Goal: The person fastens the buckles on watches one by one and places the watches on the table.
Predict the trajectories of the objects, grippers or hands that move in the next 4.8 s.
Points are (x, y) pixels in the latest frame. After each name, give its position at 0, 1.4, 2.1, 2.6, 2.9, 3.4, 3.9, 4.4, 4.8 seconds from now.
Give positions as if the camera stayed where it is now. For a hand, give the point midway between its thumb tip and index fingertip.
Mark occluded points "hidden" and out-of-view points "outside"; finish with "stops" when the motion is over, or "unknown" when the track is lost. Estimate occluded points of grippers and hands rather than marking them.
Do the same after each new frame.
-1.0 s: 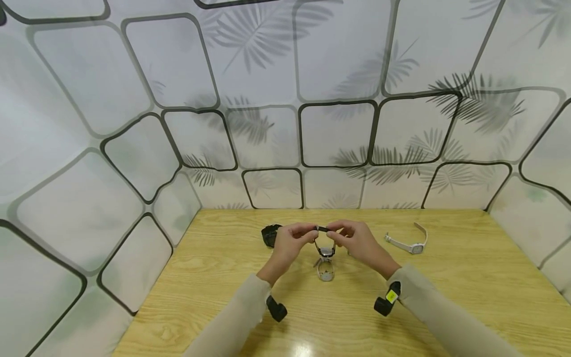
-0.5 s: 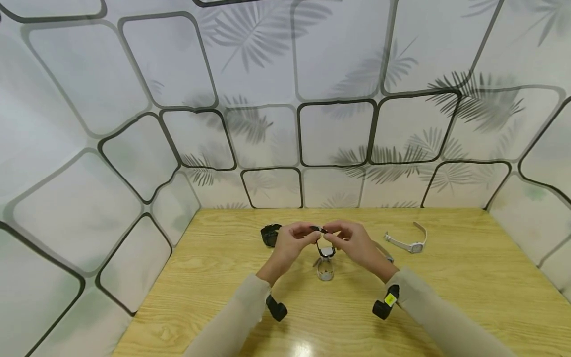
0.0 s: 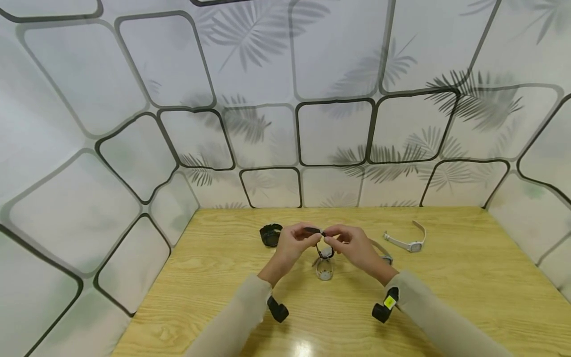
slim black watch: (325, 245) (315, 233) (316, 235) (319, 242) (319, 242) (320, 244) stops
right hand: (323, 236) (326, 226) (321, 229) (325, 225) stops

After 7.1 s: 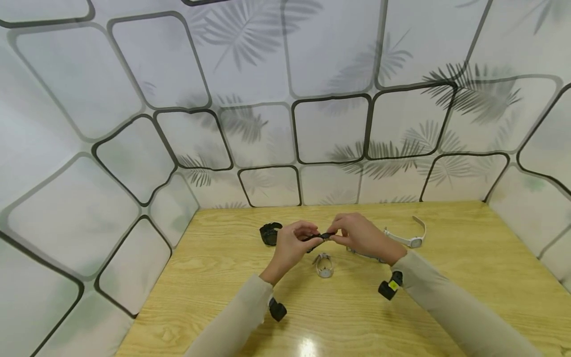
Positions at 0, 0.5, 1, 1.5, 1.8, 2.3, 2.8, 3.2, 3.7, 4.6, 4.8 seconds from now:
left hand: (321, 234) (321, 234) (322, 236) (321, 236) (320, 236) (322, 241) (321, 239) (322, 240) (324, 243) stops

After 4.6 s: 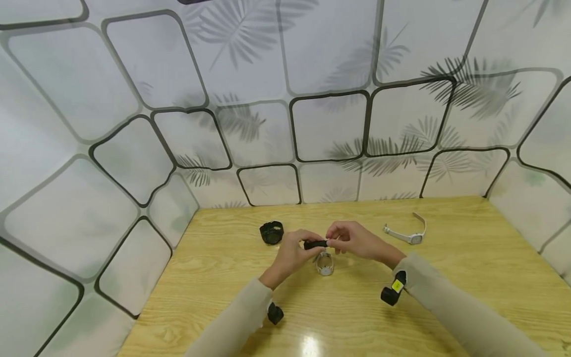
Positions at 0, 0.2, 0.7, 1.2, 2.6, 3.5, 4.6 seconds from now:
slim black watch: (315, 244) (315, 244) (316, 245) (316, 243) (322, 236) (320, 227) (316, 229)
left hand: (324, 244) (324, 244) (325, 245) (320, 239) (318, 235) (316, 225) (313, 225)
right hand: (326, 241) (324, 241) (326, 246) (323, 239) (323, 234) (322, 224) (318, 226)

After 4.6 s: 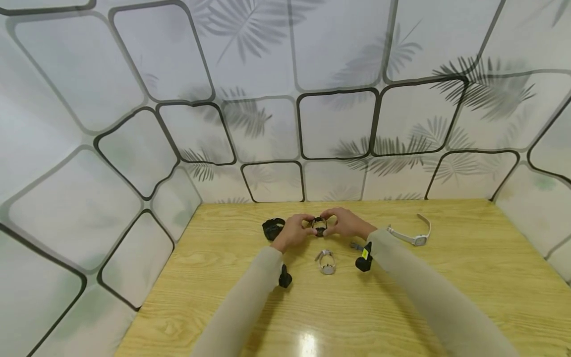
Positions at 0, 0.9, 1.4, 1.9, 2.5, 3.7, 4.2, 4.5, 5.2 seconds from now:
blue-gray watch: (358, 247) (358, 247) (358, 247) (358, 247) (358, 247) (385, 264) (385, 261) (387, 261) (388, 265)
left hand: (316, 224) (316, 224) (316, 221) (321, 217) (351, 227) (370, 248) (373, 248) (376, 248) (376, 254)
right hand: (321, 224) (321, 225) (328, 219) (344, 218) (374, 231) (389, 246) (388, 248) (388, 250) (387, 253)

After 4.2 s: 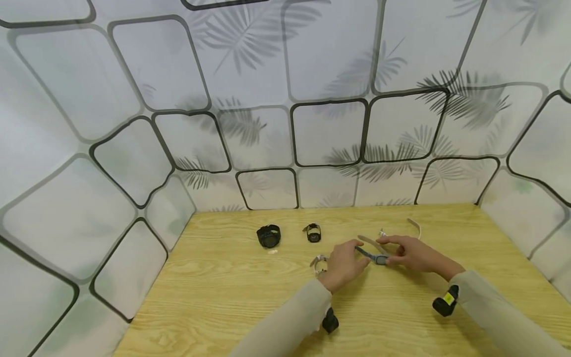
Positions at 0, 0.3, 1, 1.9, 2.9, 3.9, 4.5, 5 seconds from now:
blue-gray watch: (377, 258) (378, 258) (379, 262) (376, 262) (373, 252) (372, 253) (370, 251) (367, 250)
left hand: (366, 251) (369, 252) (369, 257) (365, 256) (364, 242) (356, 236) (348, 229) (349, 230)

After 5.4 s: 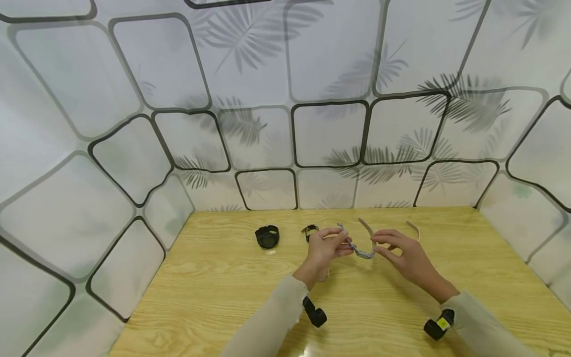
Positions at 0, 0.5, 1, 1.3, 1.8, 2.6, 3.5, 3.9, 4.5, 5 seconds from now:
blue-gray watch: (364, 254) (363, 255) (362, 259) (361, 262) (359, 266) stops
left hand: (348, 231) (347, 234) (346, 235) (346, 239) (347, 245) (343, 234) (341, 241) (347, 245) (353, 251) (351, 250)
right hand: (373, 244) (373, 243) (372, 238) (375, 236) (375, 240) (373, 240) (370, 242) (362, 246) (357, 249) (357, 251)

